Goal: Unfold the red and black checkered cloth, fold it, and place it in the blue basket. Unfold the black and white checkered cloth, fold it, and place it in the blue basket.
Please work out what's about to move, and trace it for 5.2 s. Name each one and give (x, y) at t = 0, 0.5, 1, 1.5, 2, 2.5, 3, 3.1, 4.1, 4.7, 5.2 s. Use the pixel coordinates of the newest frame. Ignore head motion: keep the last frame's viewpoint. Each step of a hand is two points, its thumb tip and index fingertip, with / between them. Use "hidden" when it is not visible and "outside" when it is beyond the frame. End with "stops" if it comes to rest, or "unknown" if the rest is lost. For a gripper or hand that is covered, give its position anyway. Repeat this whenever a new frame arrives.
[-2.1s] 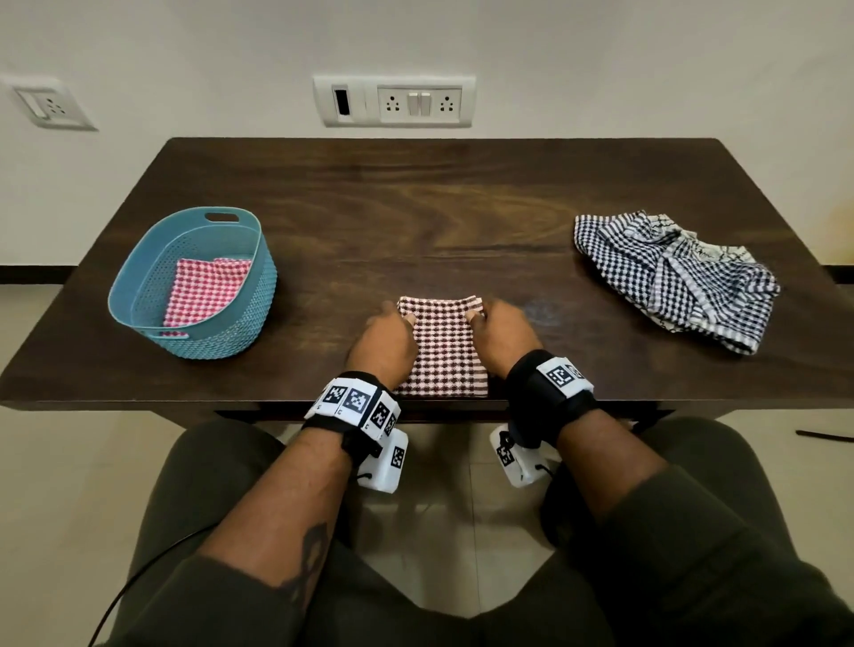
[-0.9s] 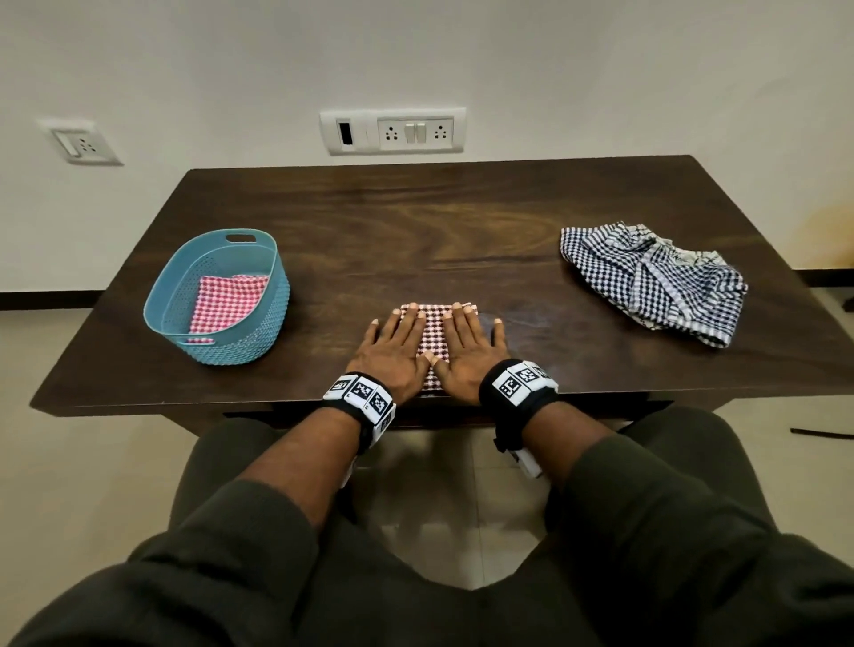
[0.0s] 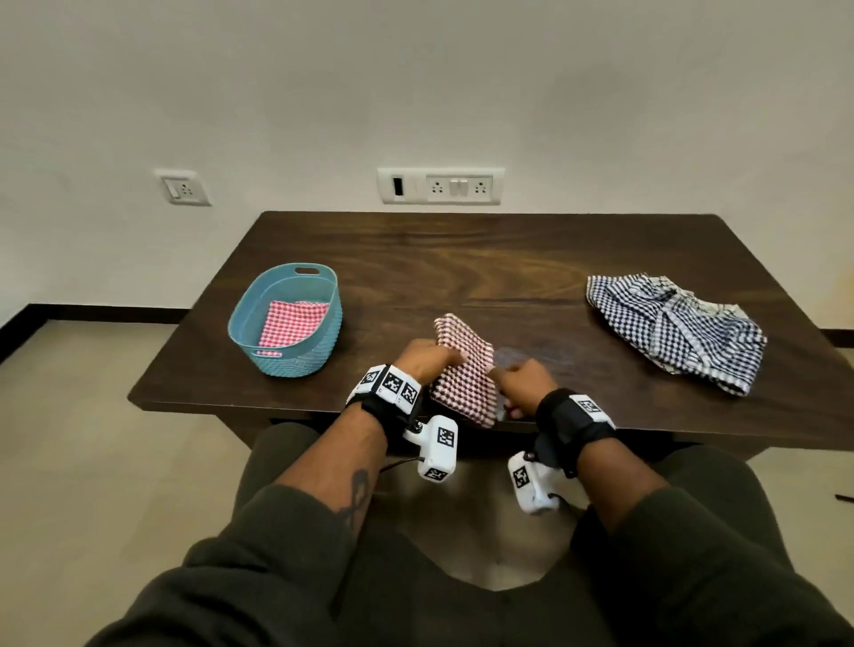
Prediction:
red and black checkered cloth: (466, 370) (303, 291) (284, 304) (288, 310) stops
black and white checkered cloth: (677, 331) (677, 331) (677, 331) (677, 331) (677, 331) (677, 331) (647, 321) (641, 320) (482, 322) (470, 314) (472, 308)
left hand: (470, 361)/(460, 359) (294, 275)/(292, 283) (269, 295)/(257, 296) (266, 286)/(257, 282) (387, 294)/(382, 298) (490, 380)/(473, 348) (486, 379)/(473, 347) (488, 380)/(473, 348) (453, 237)/(426, 230) (466, 254)/(468, 256) (462, 257)/(468, 255)
right hand: (488, 367)/(496, 385) (337, 279)/(336, 276) (316, 279)/(319, 279) (311, 271)/(312, 271) (479, 325)/(480, 333) (591, 364)/(591, 364) (701, 335)/(698, 329) (697, 301)/(696, 303) (520, 222)/(512, 225) (515, 248)/(518, 242) (517, 235)/(514, 242)

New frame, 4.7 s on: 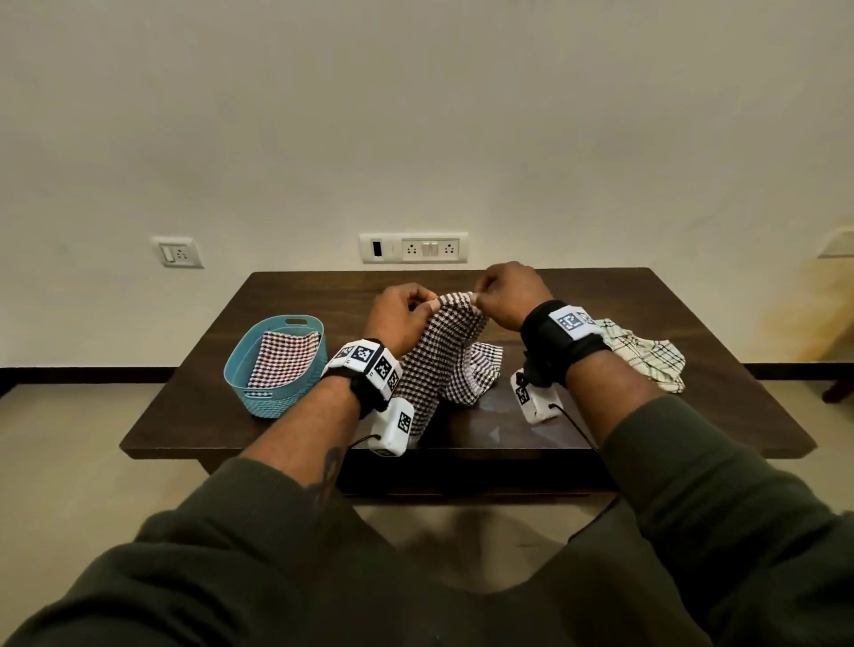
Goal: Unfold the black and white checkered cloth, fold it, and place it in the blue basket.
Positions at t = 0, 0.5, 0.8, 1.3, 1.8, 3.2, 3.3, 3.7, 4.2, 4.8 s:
black and white checkered cloth: (444, 358) (446, 351) (445, 346) (448, 370) (465, 340) (456, 393) (458, 400) (456, 348) (435, 189) (447, 354)
left hand: (436, 301)/(438, 302) (433, 303)/(438, 301) (433, 302)/(434, 293) (445, 299)/(438, 297) (392, 270)/(378, 271) (364, 411)/(366, 408) (367, 413)/(367, 409) (368, 285)/(370, 291) (337, 77)/(340, 75) (353, 373)/(358, 371)
right hand: (475, 295)/(478, 290) (476, 284)/(474, 290) (477, 275)/(491, 271) (470, 311)/(464, 308) (505, 263)/(511, 264) (538, 398)/(537, 398) (541, 399)/(539, 399) (524, 276)/(523, 279) (539, 92)/(529, 88) (523, 369)/(520, 367)

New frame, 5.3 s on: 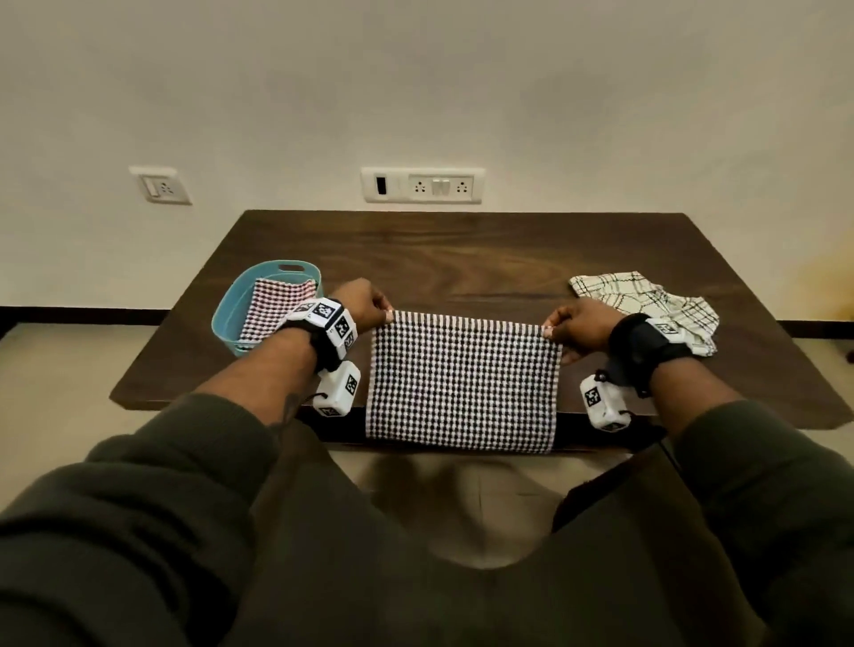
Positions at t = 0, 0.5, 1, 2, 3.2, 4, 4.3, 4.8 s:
black and white checkered cloth: (463, 380) (469, 377) (468, 375) (457, 362) stops
left hand: (391, 316)/(391, 317) (405, 313)/(400, 319) (401, 312)/(388, 306) (421, 341)/(414, 314) (434, 394)/(412, 358) (390, 352)/(384, 357) (387, 327)/(376, 333) (383, 330)/(371, 331)
right hand: (547, 333)/(548, 339) (545, 323)/(544, 333) (544, 320)/(547, 323) (486, 340)/(519, 317) (503, 396)/(532, 363) (542, 362)/(537, 360) (529, 334)/(532, 337) (535, 341)/(541, 342)

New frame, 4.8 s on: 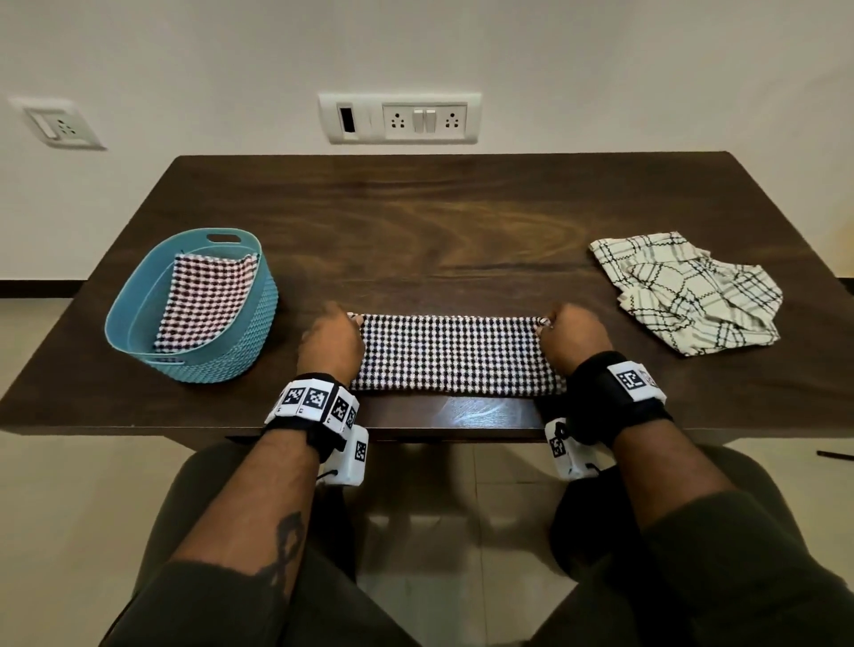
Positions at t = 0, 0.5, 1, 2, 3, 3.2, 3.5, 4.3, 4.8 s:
black and white checkered cloth: (452, 355) (447, 351) (450, 354) (447, 358) (444, 363) (445, 354) (448, 353) (442, 344) (442, 338)
left hand: (350, 321)/(335, 320) (424, 337)/(418, 306) (401, 364)/(370, 327) (403, 424)/(442, 370) (413, 338)/(416, 346) (415, 321)/(413, 335) (415, 322)/(401, 329) (435, 355)/(441, 326) (434, 357)/(426, 313)
right hand: (548, 329)/(555, 329) (461, 348)/(467, 308) (492, 362)/(516, 320) (486, 410)/(468, 365) (457, 356)/(446, 350) (473, 329)/(480, 345) (472, 327)/(476, 340) (453, 359)/(448, 322) (435, 360)/(457, 309)

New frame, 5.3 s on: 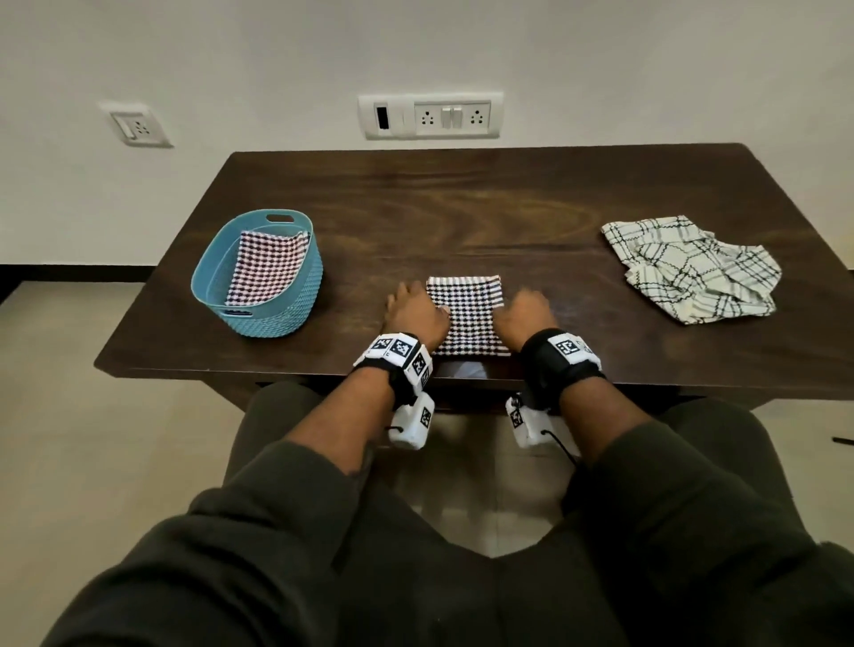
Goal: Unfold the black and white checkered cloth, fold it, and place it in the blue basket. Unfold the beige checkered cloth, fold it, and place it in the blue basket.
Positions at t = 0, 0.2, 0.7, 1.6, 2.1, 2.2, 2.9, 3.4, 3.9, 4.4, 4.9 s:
black and white checkered cloth: (467, 315) (467, 317) (419, 279) (267, 260) (253, 272) (256, 274) (272, 276) (261, 271) stops
beige checkered cloth: (693, 269) (693, 269) (693, 269) (693, 269) (693, 269) (693, 269) (693, 269) (677, 267) (543, 302) (518, 313) (505, 312)
left hand: (444, 307)/(417, 290) (445, 313)/(429, 308) (405, 258)/(411, 259) (243, 246)/(222, 243) (247, 252)/(249, 242) (255, 256)/(254, 235) (277, 236)/(276, 217) (491, 345)/(471, 290) (494, 346)/(475, 286) (490, 343)/(474, 287) (492, 303)/(492, 275)
right hand: (502, 309)/(516, 300) (493, 321)/(499, 319) (445, 278)/(433, 284) (286, 232)/(293, 231) (271, 288)/(268, 244) (270, 292)/(271, 242) (323, 223)/(341, 201) (635, 294)/(660, 278) (528, 345)/(532, 335) (610, 307)/(593, 294) (559, 279)/(562, 244)

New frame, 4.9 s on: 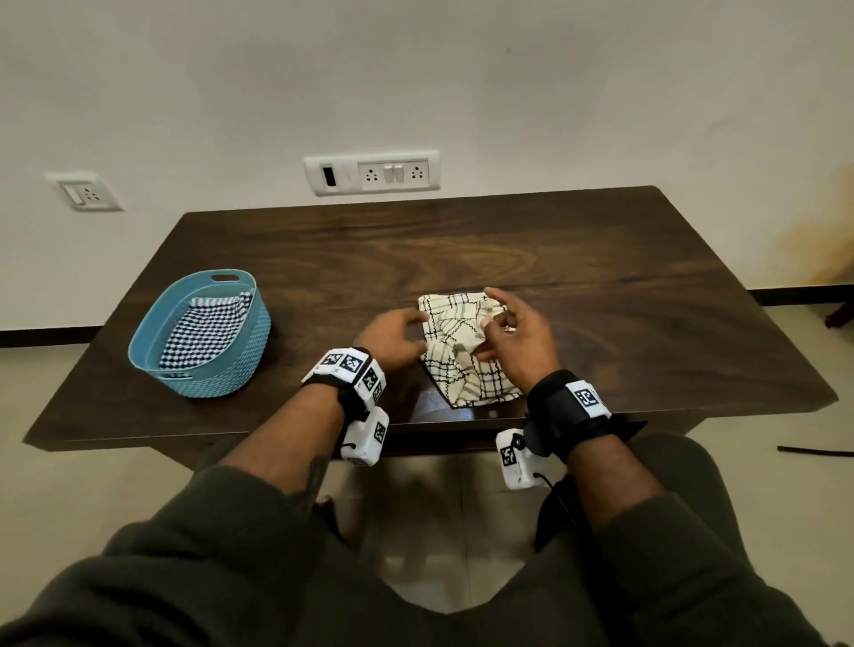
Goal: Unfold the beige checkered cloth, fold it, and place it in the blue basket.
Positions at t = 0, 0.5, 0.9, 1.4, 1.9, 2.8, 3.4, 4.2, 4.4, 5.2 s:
beige checkered cloth: (464, 348) (455, 369) (402, 391) (372, 315) (349, 285) outside (402, 335) (434, 340) stops
left hand: (430, 347)/(430, 320) (436, 322)/(435, 334) (407, 298)/(410, 309) (268, 159)/(280, 166) (211, 151)/(216, 154) outside (268, 341)/(275, 343) (319, 288)/(313, 295) (329, 302)/(318, 311) (423, 335)/(427, 305)
right hand: (487, 322)/(487, 290) (477, 328)/(481, 275) (434, 322)/(440, 330) (487, 285)/(487, 292) (505, 236)/(532, 245) outside (561, 341)/(553, 336) (552, 281)/(551, 284) (547, 292)/(547, 298) (421, 334)/(435, 305)

